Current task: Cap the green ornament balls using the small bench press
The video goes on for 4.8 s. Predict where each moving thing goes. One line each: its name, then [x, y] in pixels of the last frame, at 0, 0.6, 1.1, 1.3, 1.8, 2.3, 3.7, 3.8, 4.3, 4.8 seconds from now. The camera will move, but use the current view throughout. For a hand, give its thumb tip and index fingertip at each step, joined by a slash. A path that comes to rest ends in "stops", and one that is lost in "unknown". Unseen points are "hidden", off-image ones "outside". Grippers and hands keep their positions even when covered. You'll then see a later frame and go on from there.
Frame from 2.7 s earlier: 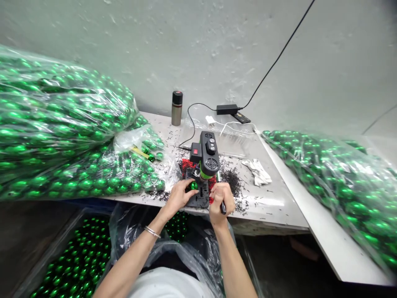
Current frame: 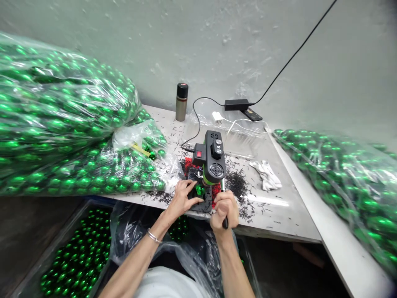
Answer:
green ornament ball: [199, 190] [199, 208] [199, 208] [199, 208] [199, 208] [199, 208] [209, 196] [207, 197] [187, 233] hidden
black press lever handle: [225, 215] [223, 215] [224, 215] [223, 214] [225, 215] [224, 214] [235, 202] stops
left hand: [200, 199]/[197, 183] [175, 179]/[177, 169] [202, 161]/[206, 153] [202, 161]/[206, 152] [203, 159]/[206, 153] [185, 173]/[183, 159] [165, 209]/[168, 202] [167, 213]/[170, 208] [180, 200]/[183, 193] [203, 184]/[205, 180]
right hand: [223, 204]/[216, 211] [221, 203]/[215, 212] [222, 201]/[214, 210] [222, 201]/[215, 211] [221, 201]/[214, 210] [222, 201]/[214, 210] [210, 192]/[216, 179] [205, 194]/[209, 183] [184, 235]/[184, 221] [209, 186]/[207, 182]

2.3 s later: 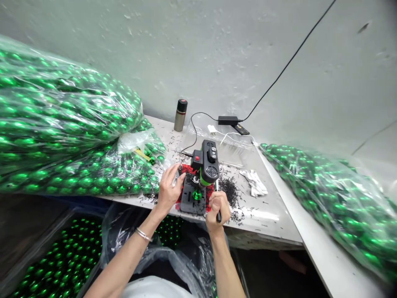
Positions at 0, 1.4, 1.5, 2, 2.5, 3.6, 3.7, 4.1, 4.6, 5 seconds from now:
green ornament ball: [197, 195] [206, 194] [204, 196] [185, 229] hidden hidden hidden hidden hidden hidden
black press lever handle: [218, 211] [228, 198] stops
left hand: [184, 176]/[183, 163] [163, 211]/[166, 205] [165, 215]/[168, 210] [178, 201]/[181, 195] [199, 187]/[201, 184] [190, 196]/[192, 198] [193, 202]/[196, 203] [226, 205]/[234, 204] [187, 193]/[191, 193] [190, 193]/[194, 194]
right hand: [217, 200]/[210, 209] [205, 195]/[211, 184] [200, 197]/[205, 187] [180, 237]/[181, 224] [205, 188]/[203, 186] [204, 198]/[200, 197] [207, 200]/[204, 198] [230, 199]/[229, 198] [202, 191]/[199, 190] [201, 191]/[199, 191]

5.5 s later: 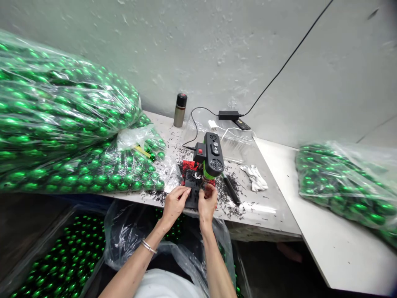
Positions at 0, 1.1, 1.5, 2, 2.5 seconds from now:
left hand: [188, 189]/[192, 190] [195, 187]/[198, 185] [198, 186]/[202, 186] [200, 184]/[202, 184] [190, 193]/[193, 191]
right hand: [202, 188]/[206, 184] [202, 189]/[200, 188] [207, 192]/[203, 190] [208, 192]/[205, 189] [258, 173]/[257, 173]

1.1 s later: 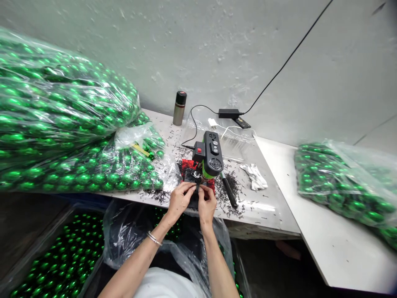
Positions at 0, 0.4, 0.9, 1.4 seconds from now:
right hand: [201, 188]/[199, 187] [206, 191]/[202, 189] [207, 191]/[204, 188] [257, 172]/[257, 172]

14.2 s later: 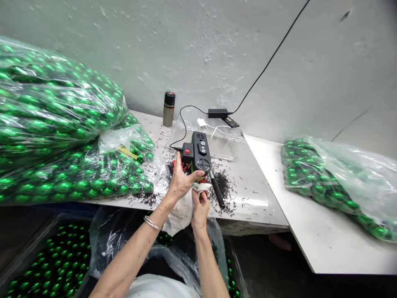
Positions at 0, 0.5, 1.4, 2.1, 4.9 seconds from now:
left hand: [204, 170]/[180, 148] [205, 170]/[180, 148] [206, 171]/[177, 149] [188, 181]/[189, 180] [194, 187]/[193, 184]
right hand: [194, 190]/[194, 186] [191, 187]/[190, 184] [191, 188]/[192, 183] [200, 198]/[200, 197] unknown

